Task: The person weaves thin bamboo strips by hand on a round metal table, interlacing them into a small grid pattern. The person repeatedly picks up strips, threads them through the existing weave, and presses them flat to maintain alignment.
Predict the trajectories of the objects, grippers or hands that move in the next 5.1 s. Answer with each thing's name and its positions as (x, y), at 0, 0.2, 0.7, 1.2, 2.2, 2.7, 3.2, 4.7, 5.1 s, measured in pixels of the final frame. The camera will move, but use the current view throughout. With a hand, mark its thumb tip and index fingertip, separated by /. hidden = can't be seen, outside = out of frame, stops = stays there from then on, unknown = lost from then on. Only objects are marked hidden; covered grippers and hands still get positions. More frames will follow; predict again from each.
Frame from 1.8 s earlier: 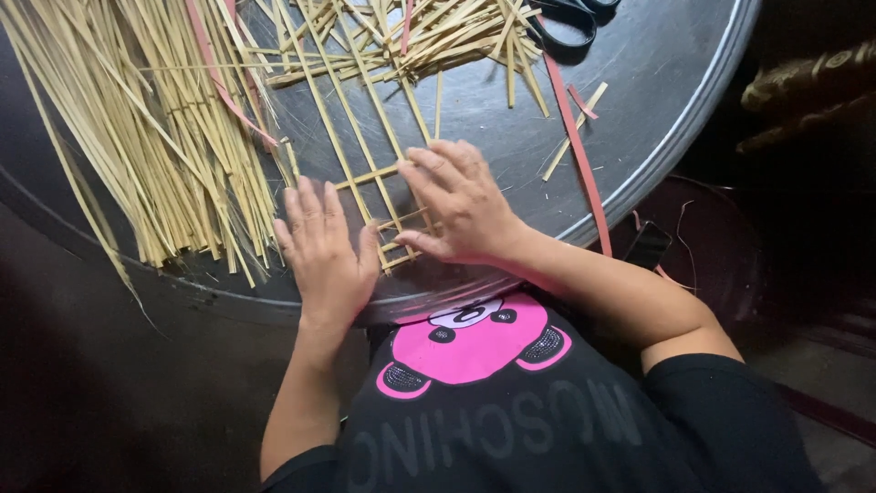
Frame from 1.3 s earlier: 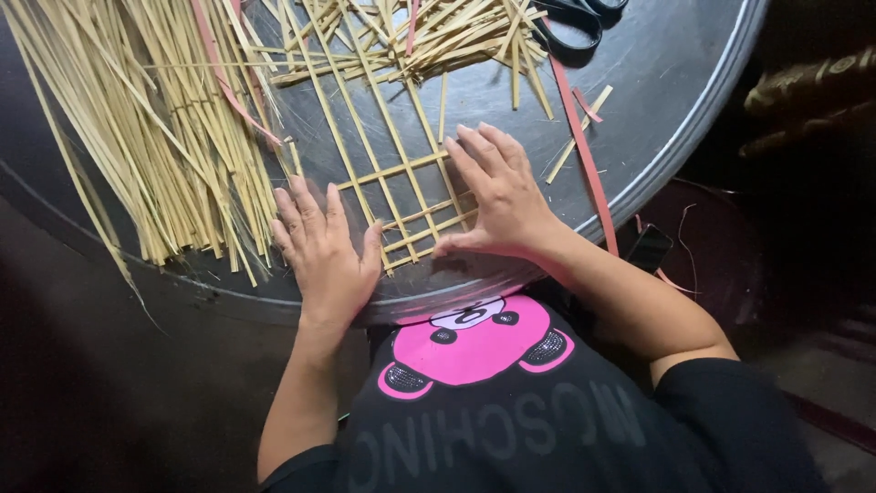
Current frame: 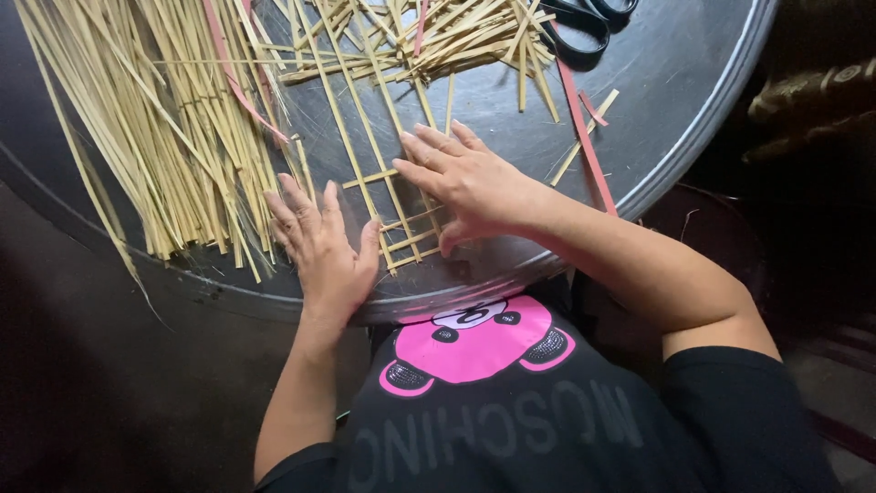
woven bamboo strip grid: (408, 216) (408, 217) (410, 215) (412, 218) (417, 214) (417, 216) (417, 218) (420, 224) (424, 226)
left hand: (380, 214)/(332, 172) (378, 216)/(341, 176) (379, 220)/(352, 182) (348, 215)/(334, 179) (441, 229)/(402, 171) (441, 228)/(402, 174) (440, 230)/(400, 181) (438, 230)/(408, 192) (378, 243)/(346, 204)
right hand: (452, 251)/(397, 160) (454, 252)/(403, 157) (454, 249)/(408, 157) (454, 250)/(406, 156) (448, 210)/(438, 162) (447, 213)/(439, 161) (444, 212)/(440, 168) (445, 214)/(444, 184) (466, 198)/(465, 173)

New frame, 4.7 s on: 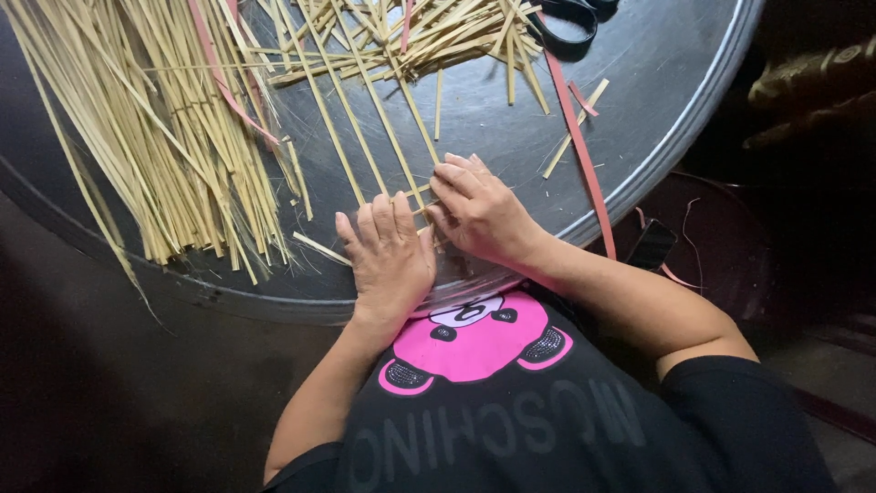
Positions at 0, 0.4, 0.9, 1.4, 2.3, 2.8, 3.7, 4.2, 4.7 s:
woven bamboo strip grid: (409, 222) (412, 224) (411, 226) (415, 225) (419, 226) (420, 223) (428, 213) stops
left hand: (430, 228)/(398, 191) (369, 243)/(336, 205) (380, 246)/(352, 207) (414, 268)/(397, 237) (423, 265)/(415, 241) (405, 193)/(413, 155) (414, 185)/(410, 132) (392, 256)/(391, 225) (418, 289)/(408, 255)
right hand: (435, 211)/(433, 182) (455, 195)/(452, 169) (453, 200)/(448, 175) (452, 249)/(446, 221) (448, 250)/(446, 234) (474, 233)/(465, 214) (459, 244)/(455, 230) (435, 293)/(424, 246) (431, 290)/(425, 248)

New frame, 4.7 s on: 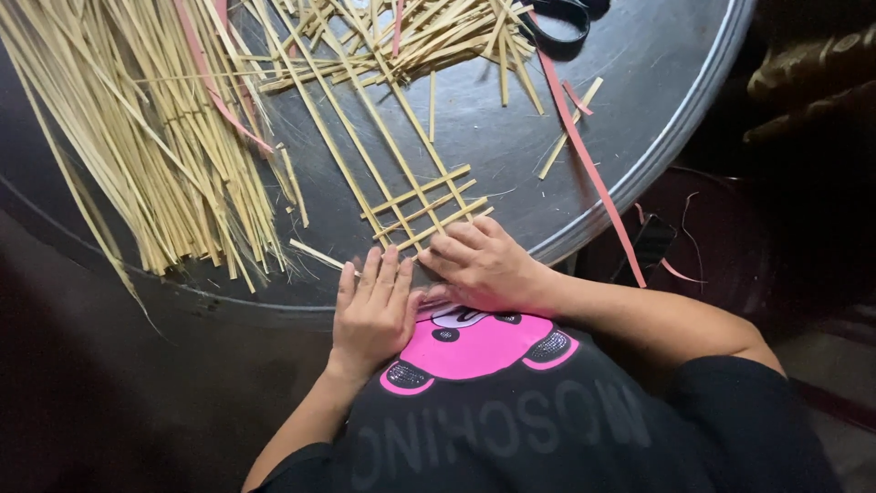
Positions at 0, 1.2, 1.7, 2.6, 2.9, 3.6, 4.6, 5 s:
right hand: (429, 293)/(422, 251) (344, 150)/(369, 131) (356, 126)/(368, 120) (338, 131)/(338, 127) (345, 98)/(339, 90) (292, 38)/(288, 36) (322, 93)/(334, 95) (358, 152)/(370, 144)

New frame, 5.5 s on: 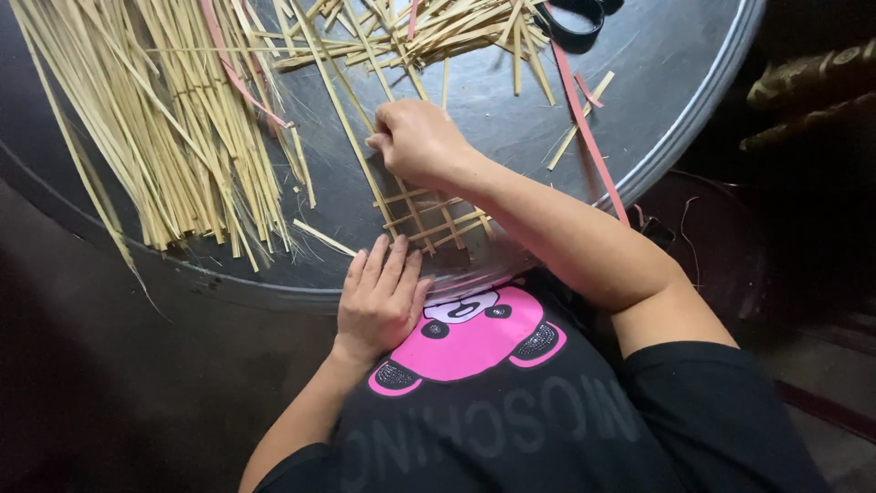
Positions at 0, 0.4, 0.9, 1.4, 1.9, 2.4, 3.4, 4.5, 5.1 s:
left hand: (426, 281)/(414, 251) (426, 280)/(415, 250) (422, 254)/(420, 219) (428, 204)/(436, 169) (436, 201)/(449, 168) (436, 205)/(448, 171) (439, 200)/(448, 159) (461, 201)/(474, 158) (454, 205)/(469, 167)
right hand: (373, 137)/(387, 136) (372, 142)/(386, 136) (472, 257)/(460, 234) (467, 250)/(459, 231) (466, 247)/(458, 230) (469, 246)/(460, 235) (507, 244)/(497, 218) (484, 236)/(482, 224) (487, 242)/(494, 223)

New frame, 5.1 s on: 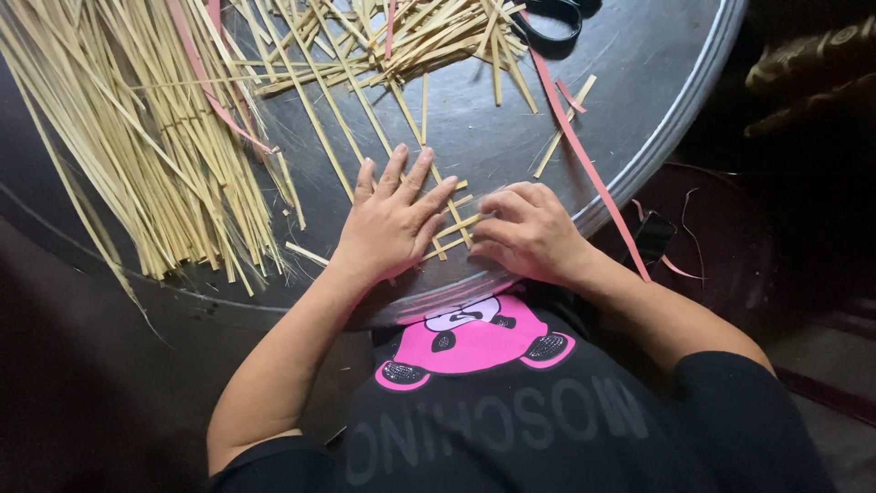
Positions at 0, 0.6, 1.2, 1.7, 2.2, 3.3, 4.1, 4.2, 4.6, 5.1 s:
left hand: (441, 216)/(454, 178) (433, 202)/(436, 150) (399, 281)/(386, 255) (421, 278)/(409, 250) (420, 272)/(414, 251) (420, 273)/(414, 253) (421, 275)/(394, 233) (421, 275)/(395, 233) (422, 274)/(401, 234) (420, 273)/(402, 237)
right hand: (477, 251)/(482, 233) (486, 247)/(482, 232) (458, 268)/(451, 229) (449, 261)/(441, 246) (447, 261)/(445, 250) (447, 260)/(445, 242) (457, 264)/(445, 211) (456, 265)/(441, 212) (452, 262)/(439, 216) (450, 263)/(442, 221)

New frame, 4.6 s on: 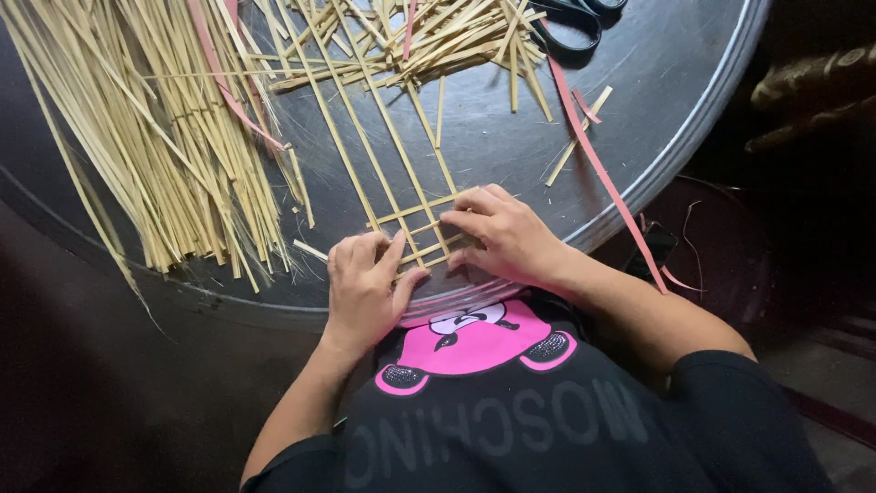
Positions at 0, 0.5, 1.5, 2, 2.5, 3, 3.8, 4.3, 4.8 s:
left hand: (424, 274)/(405, 233) (422, 273)/(406, 236) (422, 272)/(407, 239) (425, 276)/(405, 237) (398, 260)/(372, 218) (416, 273)/(391, 224) (409, 265)/(371, 214) (413, 265)/(381, 211) (415, 267)/(385, 218)
right hand: (454, 264)/(444, 217) (453, 264)/(447, 222) (453, 263)/(448, 224) (462, 259)/(456, 213) (459, 248)/(458, 189) (451, 268)/(436, 196) (449, 269)/(426, 200) stops

